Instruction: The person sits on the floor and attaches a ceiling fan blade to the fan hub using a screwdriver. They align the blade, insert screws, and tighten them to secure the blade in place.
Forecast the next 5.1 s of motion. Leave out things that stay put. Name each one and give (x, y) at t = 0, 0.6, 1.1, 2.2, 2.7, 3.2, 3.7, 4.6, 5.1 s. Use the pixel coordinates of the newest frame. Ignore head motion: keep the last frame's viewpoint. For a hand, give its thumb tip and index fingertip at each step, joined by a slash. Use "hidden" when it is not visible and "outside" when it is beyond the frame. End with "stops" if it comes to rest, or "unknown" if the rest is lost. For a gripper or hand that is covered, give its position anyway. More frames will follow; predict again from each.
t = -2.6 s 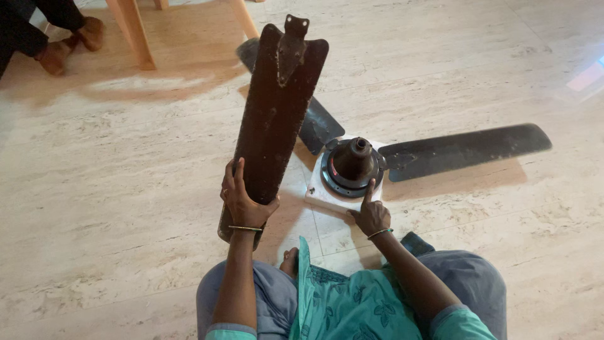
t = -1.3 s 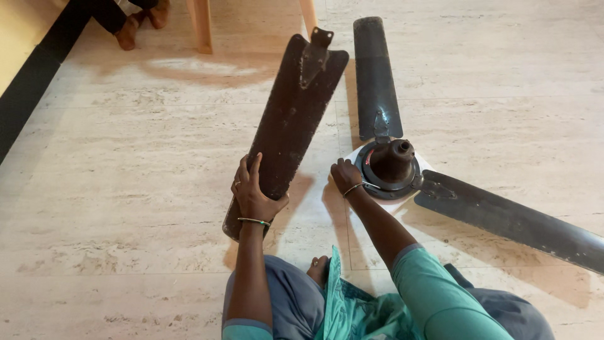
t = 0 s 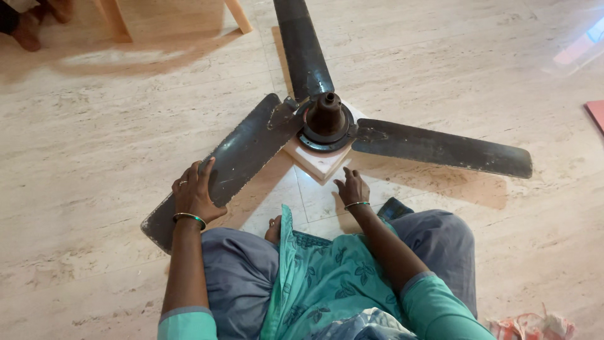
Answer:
detached dark fan blade: (229, 168) (224, 159) (220, 153) (219, 175) (221, 179) (221, 177) (208, 196) (196, 187) (197, 191)
green-handled screwdriver: hidden hidden hidden hidden hidden hidden (322, 215) (290, 204) (379, 209)
left hand: (224, 212)/(212, 158) (223, 205)/(203, 153) (223, 201)/(196, 151) (219, 217)/(203, 163) (221, 220)/(205, 167) (220, 218)/(205, 165) (196, 241)/(194, 183) (251, 202)/(251, 200) (244, 180)/(240, 185)
right hand: (336, 182)/(346, 169) (310, 181)/(318, 170) (371, 185)/(371, 183) (355, 166)/(354, 164) (336, 99)/(333, 94) (356, 183)/(352, 179) (307, 181)/(303, 182) (286, 169)/(288, 177) (351, 180)/(353, 184)

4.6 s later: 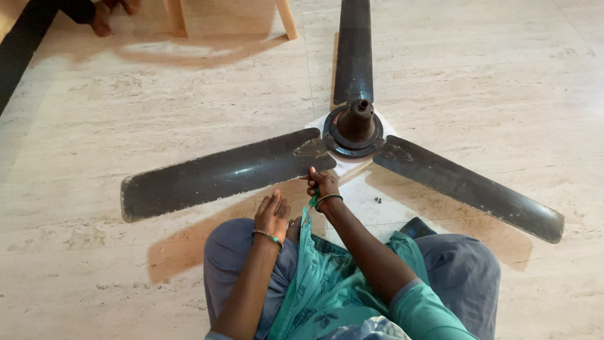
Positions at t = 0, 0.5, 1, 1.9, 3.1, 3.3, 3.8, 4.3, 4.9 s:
detached dark fan blade: (226, 175) (226, 179) (224, 176) (235, 173) (234, 172) (234, 173) (253, 166) (267, 146) (267, 139)
green-handled screwdriver: (312, 202) (399, 218) (402, 198) hidden hidden hidden hidden hidden hidden
small dark screws: (378, 199) (378, 199) (378, 199) (378, 199) hidden hidden (345, 189) (277, 165) (274, 158)
left hand: (276, 195)/(275, 193) (271, 174)/(266, 179) (266, 170)/(264, 172) (272, 170)/(270, 170) (272, 173)/(267, 174) (272, 173)/(268, 175) (254, 170)/(264, 165) (262, 157)/(271, 156) (260, 152)/(267, 154)
right hand: (312, 168)/(313, 176) (374, 187)/(375, 190) (403, 183)/(402, 174) (369, 203)/(371, 194) (375, 205)/(371, 201) (376, 206)/(372, 202) (344, 189)/(344, 188) (343, 143)/(341, 138) (379, 128)/(383, 129)

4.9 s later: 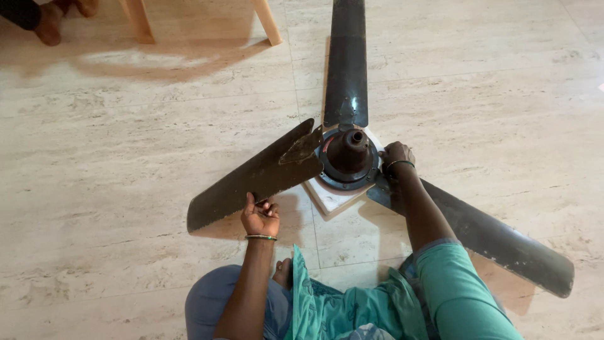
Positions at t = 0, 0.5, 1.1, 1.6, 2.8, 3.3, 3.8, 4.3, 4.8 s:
detached dark fan blade: (255, 177) (252, 184) (251, 185) (249, 185) (246, 191) (247, 189) (227, 199) (233, 196) (226, 201)
ceiling fan hub with two blades: (347, 158) (343, 163) (343, 164) (341, 164) (342, 164) (343, 163) (343, 163) (347, 166) (345, 185)
flat white box: (342, 174) (342, 174) (342, 174) (342, 174) (342, 174) (342, 174) (342, 174) (339, 177) (337, 195)
right hand: (379, 154)/(384, 154) (377, 163)/(384, 165) (380, 147)/(388, 145) (336, 158)/(355, 130) (368, 216)/(378, 168) (379, 205)/(376, 160) (382, 145)/(380, 134) (353, 141)/(351, 127) (358, 161)/(355, 143)

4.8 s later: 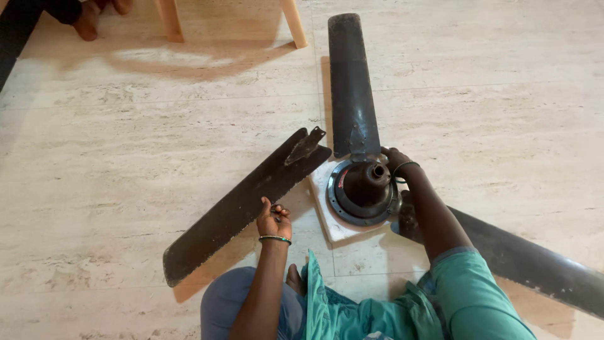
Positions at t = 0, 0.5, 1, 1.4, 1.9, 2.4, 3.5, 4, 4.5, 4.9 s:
detached dark fan blade: (245, 205) (245, 209) (241, 214) (236, 216) (230, 229) (230, 229) (231, 226) (237, 221) (240, 228) (246, 228)
ceiling fan hub with two blades: (363, 192) (363, 208) (367, 226) (367, 230) (369, 226) (370, 229) (377, 231) (372, 231) (369, 227) (369, 225)
flat white box: (355, 202) (355, 217) (359, 234) (365, 236) stops
green-handled screwdriver: hidden hidden hidden (426, 301) (453, 280) (484, 276) (432, 290) (423, 284) (409, 281) (409, 279)
left hand: (263, 198)/(268, 201) (262, 199)/(269, 205) (258, 201)/(265, 207) (256, 202)/(264, 210) (252, 212)/(260, 219) (254, 213)/(261, 221) (253, 214)/(261, 221) (255, 213)/(263, 220) (254, 221)/(264, 229) (257, 227)/(266, 235)
right hand: (378, 169)/(376, 149) (392, 183)/(378, 164) (398, 201)/(385, 173) (369, 277)/(395, 237) (415, 268)/(415, 227) (430, 249)/(425, 225) (373, 277)/(373, 251) (366, 265)/(366, 245) (363, 258)/(361, 240) (361, 251)/(360, 235)

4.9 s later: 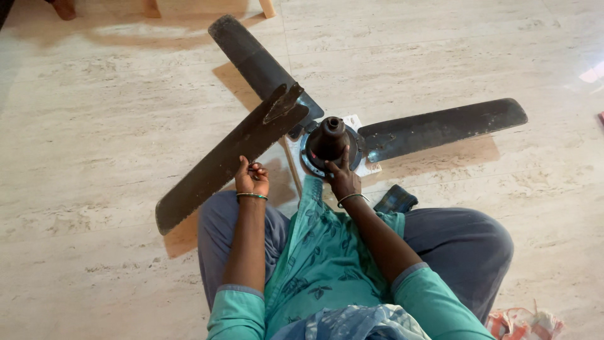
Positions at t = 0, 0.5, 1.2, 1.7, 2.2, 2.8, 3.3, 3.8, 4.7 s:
detached dark fan blade: (230, 157) (227, 163) (231, 159) (231, 162) (225, 160) (227, 161) (213, 150) (206, 164) (206, 159)
ceiling fan hub with two blades: (330, 147) (330, 140) (326, 136) (326, 138) (329, 149) (329, 149) (329, 149) (329, 149) (330, 144)
green-handled screwdriver: (365, 194) (364, 191) (358, 186) (356, 189) hidden hidden hidden (379, 145) (384, 143)
left hand: (240, 156)/(248, 164) (236, 160)/(243, 166) (241, 157)/(247, 162) (242, 158)/(247, 164) (241, 156)/(247, 164) (243, 155)/(248, 160) (233, 155)/(234, 164) (222, 157)/(227, 165) (225, 154)/(230, 161)
right hand: (328, 178)/(326, 163) (326, 171)/(326, 158) (323, 170)/(321, 154) (320, 170)/(319, 154) (330, 204)/(332, 203) (303, 206)/(300, 192) (304, 237)/(306, 233) (359, 150)/(367, 128) (329, 149)/(331, 116)

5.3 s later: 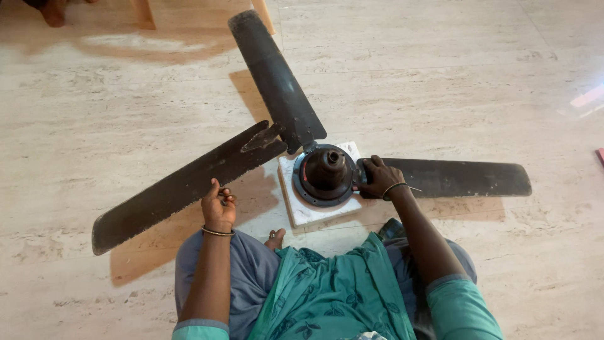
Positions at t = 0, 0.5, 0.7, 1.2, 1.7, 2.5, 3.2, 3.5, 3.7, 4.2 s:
detached dark fan blade: (191, 186) (186, 187) (185, 189) (189, 189) (189, 186) (187, 184) (180, 180) (183, 184) stops
ceiling fan hub with two blades: (325, 176) (321, 178) (321, 177) (322, 177) (321, 178) (322, 174) (321, 174) (322, 167) (322, 166) (324, 161)
flat white box: (322, 186) (322, 186) (322, 186) (322, 186) (322, 186) (322, 186) (322, 184) (322, 179) (322, 178) (325, 174)
green-handled screwdriver: (410, 187) (393, 203) (394, 203) (388, 203) (390, 195) (388, 206) (384, 210) (383, 206) stops
left hand: (212, 180)/(217, 187) (216, 183)/(218, 191) (214, 185)/(216, 191) (215, 184)/(218, 191) (216, 182)/(218, 189) (215, 180)/(217, 189) (220, 183)/(219, 188) (220, 186)/(219, 191) (224, 189)/(222, 193) (234, 193)/(229, 196)
right hand: (354, 192)/(365, 162) (344, 219)/(353, 173) (343, 214)/(350, 170) (335, 212)/(352, 164) (343, 204)/(349, 163) (338, 204)/(348, 173) (335, 203)/(347, 174) (332, 196)/(349, 169) stops

